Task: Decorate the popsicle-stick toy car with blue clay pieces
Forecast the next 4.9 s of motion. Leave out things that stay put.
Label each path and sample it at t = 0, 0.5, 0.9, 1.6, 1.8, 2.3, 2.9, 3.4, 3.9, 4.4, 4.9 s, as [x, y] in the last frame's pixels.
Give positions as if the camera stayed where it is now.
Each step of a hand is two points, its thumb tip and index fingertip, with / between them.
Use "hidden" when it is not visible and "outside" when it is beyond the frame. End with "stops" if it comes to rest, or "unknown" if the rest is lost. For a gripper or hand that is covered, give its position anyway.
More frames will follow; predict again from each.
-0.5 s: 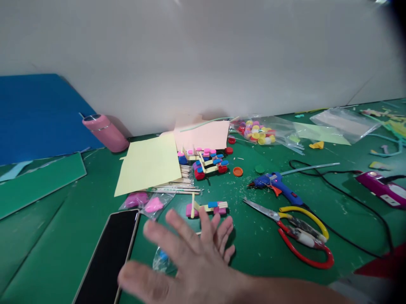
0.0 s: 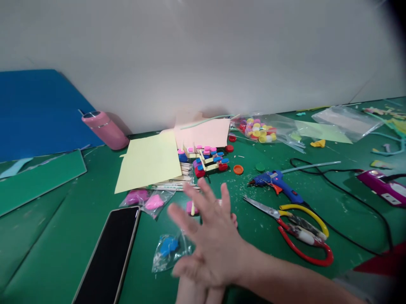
small blue clay piece: hidden [219, 231] [220, 227] [224, 224] [223, 223] [223, 225] [229, 224] [226, 223] [226, 224] [223, 224] [228, 225]
left hand: [190, 225]/[200, 204] [221, 216]/[225, 208] [218, 214]/[231, 210] [221, 220]/[226, 222] [221, 219]/[225, 220] [223, 220]/[231, 222] [228, 223]/[235, 223] [232, 225]/[236, 219] [234, 225]/[235, 220] [233, 224]/[236, 218] [233, 224]/[239, 222]
right hand: [167, 287]/[166, 218] [217, 208]/[213, 179] [224, 234]/[219, 220] [227, 228]/[221, 215] [225, 226]/[218, 219] [224, 235]/[218, 217] [228, 228]/[219, 220] [232, 224]/[220, 220] [232, 225]/[220, 220] stops

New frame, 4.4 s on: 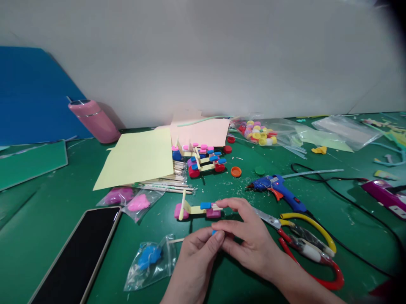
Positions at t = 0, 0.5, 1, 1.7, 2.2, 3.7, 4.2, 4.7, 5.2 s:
small blue clay piece: [215, 232] [220, 234] [223, 233] [222, 230] [221, 233] [219, 265] [218, 267] [218, 270] [218, 273]
left hand: [226, 233]/[231, 226] [227, 233]/[234, 231] [220, 226]/[230, 226] [212, 224]/[223, 226] [217, 228]/[226, 229] [217, 219]/[228, 217] [207, 220]/[226, 219] [198, 217]/[231, 210] [191, 219]/[221, 205]
right hand: [223, 235]/[211, 228] [223, 236]/[210, 228] [220, 244]/[214, 226] [224, 237]/[215, 224] [221, 242]/[212, 228] [219, 285]/[217, 210] outside/[199, 234] outside/[153, 264] [170, 303]/[169, 237]

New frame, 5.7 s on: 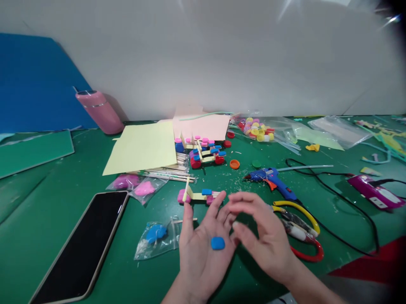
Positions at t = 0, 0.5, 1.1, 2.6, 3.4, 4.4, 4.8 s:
small blue clay piece: [218, 243] [218, 248] [221, 224] [217, 219] [209, 209] [209, 208] [218, 222]
left hand: [194, 202]/[226, 191] [191, 203]/[220, 193] [225, 224]/[225, 234] [222, 218]/[222, 228] [211, 210]/[217, 216] [210, 210]/[216, 215] [225, 225]/[227, 227]
right hand: [238, 225]/[229, 209] [220, 253]/[217, 245] [222, 233]/[216, 221] [218, 226]/[208, 215] [222, 243]/[212, 201] [216, 250]/[214, 199] [218, 229]/[209, 216]

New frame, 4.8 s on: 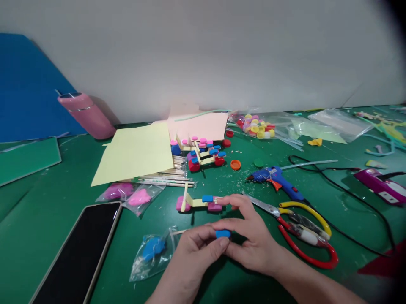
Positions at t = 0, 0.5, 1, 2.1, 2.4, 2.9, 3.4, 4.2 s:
left hand: [230, 238]/[233, 240] [229, 235]/[232, 241] [221, 226]/[227, 240] [223, 229]/[232, 240] [222, 230]/[232, 241] [222, 227]/[233, 237] [222, 231]/[228, 242] [222, 229]/[229, 253]
right hand: [222, 241]/[212, 228] [223, 241]/[212, 231] [222, 239]/[217, 224] [225, 241]/[221, 226] [227, 240]/[222, 226] [226, 239]/[222, 226] [224, 242]/[217, 223] [223, 237]/[214, 227]

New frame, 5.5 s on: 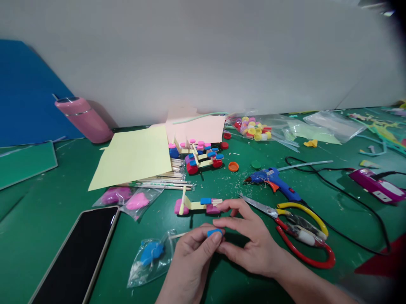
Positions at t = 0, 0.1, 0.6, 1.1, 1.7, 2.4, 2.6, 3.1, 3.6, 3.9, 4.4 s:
small blue clay piece: [215, 233] [214, 233] [222, 232] [222, 231] [223, 233] [223, 234] [223, 234] [223, 234] [218, 229] [218, 232] [219, 238]
left hand: [223, 236]/[224, 239] [222, 235]/[224, 239] [222, 234]/[227, 239] [217, 228]/[224, 236] [219, 229]/[226, 234] [218, 231]/[227, 236] [219, 231]/[226, 235] [218, 229]/[226, 234] [216, 229]/[220, 232] [215, 228]/[223, 241] [221, 237]/[225, 248]

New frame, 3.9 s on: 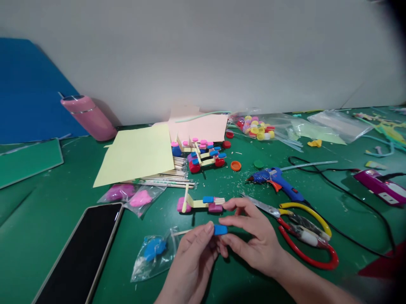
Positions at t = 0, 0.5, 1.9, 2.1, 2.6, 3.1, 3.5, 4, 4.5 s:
small blue clay piece: [220, 230] [222, 236] [222, 232] [226, 231] [228, 235] [229, 234] [231, 231] [230, 224] [221, 223]
left hand: [218, 226]/[225, 239] [224, 235]/[227, 246] [225, 232]/[228, 245] [219, 226]/[230, 245] [225, 230]/[234, 235] [225, 229]/[235, 231] [228, 228]/[233, 226] [222, 218]/[229, 219] [216, 219]/[221, 217]
right hand: [226, 238]/[219, 225] [230, 243]/[218, 218] [226, 244]/[219, 223] [228, 238]/[221, 224] [224, 243]/[219, 231] [227, 243]/[220, 232] [231, 242]/[224, 225] [230, 235]/[223, 214] [221, 233]/[214, 216]

